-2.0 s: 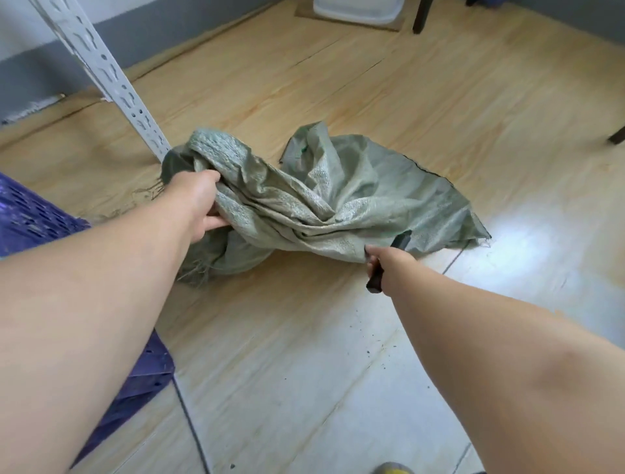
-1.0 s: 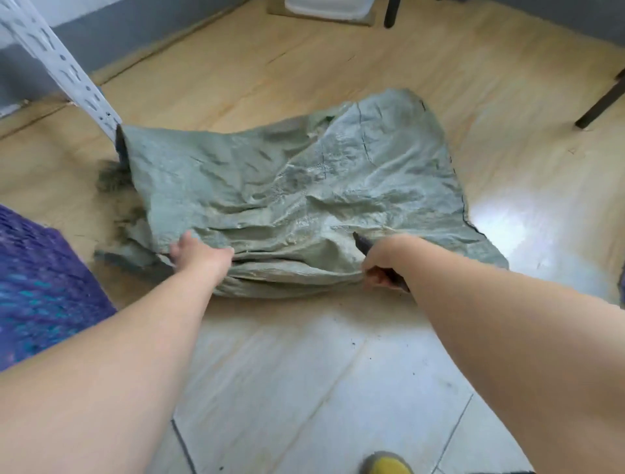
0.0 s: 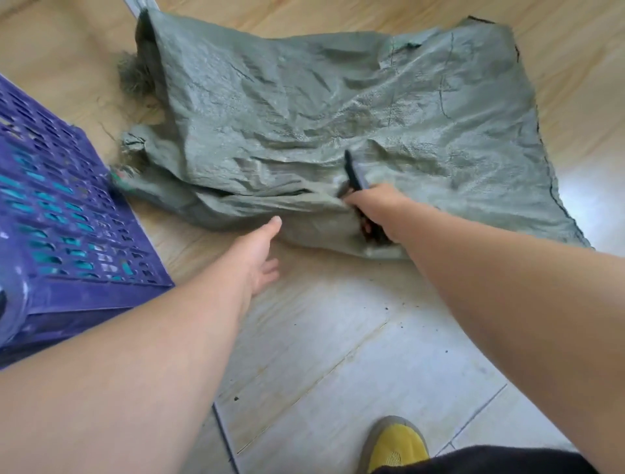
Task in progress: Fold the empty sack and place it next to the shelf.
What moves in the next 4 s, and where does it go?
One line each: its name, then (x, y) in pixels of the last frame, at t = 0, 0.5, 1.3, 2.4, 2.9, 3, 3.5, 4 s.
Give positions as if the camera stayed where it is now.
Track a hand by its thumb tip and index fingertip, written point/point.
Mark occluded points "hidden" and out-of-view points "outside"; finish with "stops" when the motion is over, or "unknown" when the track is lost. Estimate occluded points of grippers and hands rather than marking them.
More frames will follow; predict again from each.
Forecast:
green woven sack: (342, 137) (353, 130) (359, 128) (349, 154) (351, 154) (347, 153) (401, 173) (408, 151)
black utility knife: (363, 197) (382, 177) (523, 79) (384, 227) (461, 148) (426, 179) (456, 227) (340, 208)
left hand: (284, 222)/(268, 235) (254, 148)/(265, 132) (331, 20)/outside (344, 223)/(350, 200) (340, 236)/(348, 216) (337, 232)/(344, 212) (306, 215)/(312, 191) (257, 215)/(243, 184)
right hand: (345, 202)/(348, 205) (345, 210)/(367, 188) (525, 70)/(514, 69) (381, 236)/(389, 240) (478, 173)/(470, 158) (427, 198)/(425, 194) (454, 232)/(448, 228) (368, 221)/(337, 183)

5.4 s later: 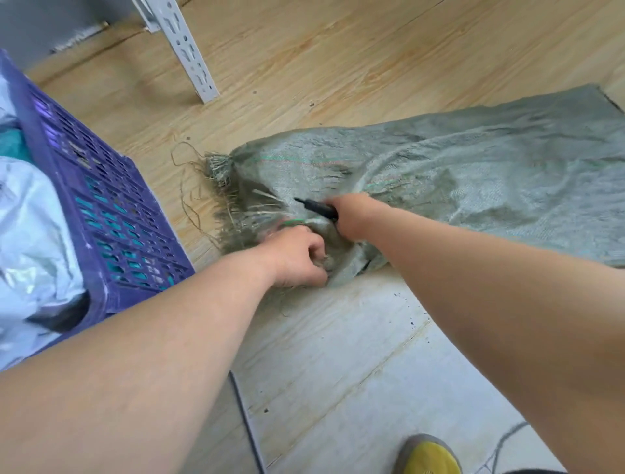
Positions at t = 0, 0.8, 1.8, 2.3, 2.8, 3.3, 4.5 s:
green woven sack: (430, 181) (382, 161) (399, 188) (446, 188) (427, 195) (429, 196) (400, 197)
black utility knife: (325, 211) (294, 103) (363, 235) (417, 193) (318, 188) (370, 240) (377, 241)
left hand: (323, 275)/(317, 265) (289, 215)/(269, 229) (259, 236)/(249, 251) (355, 210)/(350, 157) (288, 217)/(293, 207) (324, 250)/(302, 260) (323, 238)/(272, 235)
right hand: (339, 216)/(322, 210) (288, 122)/(283, 103) (341, 231)/(337, 216) (406, 183)/(409, 172) (327, 200)/(308, 174) (357, 231)/(360, 211) (361, 232)/(361, 224)

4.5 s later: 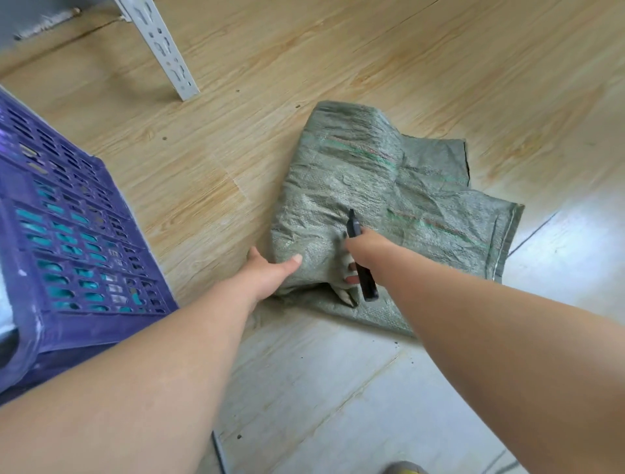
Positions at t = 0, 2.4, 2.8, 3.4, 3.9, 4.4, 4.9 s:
green woven sack: (386, 210) (309, 148) (252, 115) (306, 111) (238, 69) (214, 23) outside
black utility knife: (360, 256) (361, 172) (272, 150) (320, 189) (269, 150) (251, 101) (172, 57)
left hand: (302, 254)/(249, 247) (268, 267)/(257, 253) (193, 152)/(205, 157) (233, 166)/(234, 161) (215, 153)/(215, 148) (188, 151)/(190, 146) (160, 62)/(163, 90)
right hand: (344, 247)/(345, 237) (343, 200)/(351, 198) (253, 167)/(246, 165) (306, 176)/(321, 175) (252, 140)/(260, 140) (230, 94)/(238, 89) (159, 55)/(158, 65)

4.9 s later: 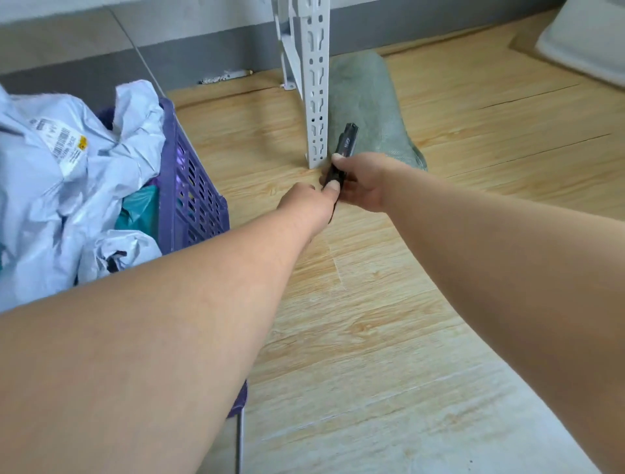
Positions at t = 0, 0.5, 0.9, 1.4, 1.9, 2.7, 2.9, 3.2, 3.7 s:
black utility knife: (340, 164) (292, 50) outside hidden hidden hidden hidden hidden hidden
left hand: (336, 176)/(321, 188) (288, 66)/(308, 73) outside unknown
right hand: (329, 161)/(325, 167) (284, 23)/(284, 31) outside unknown

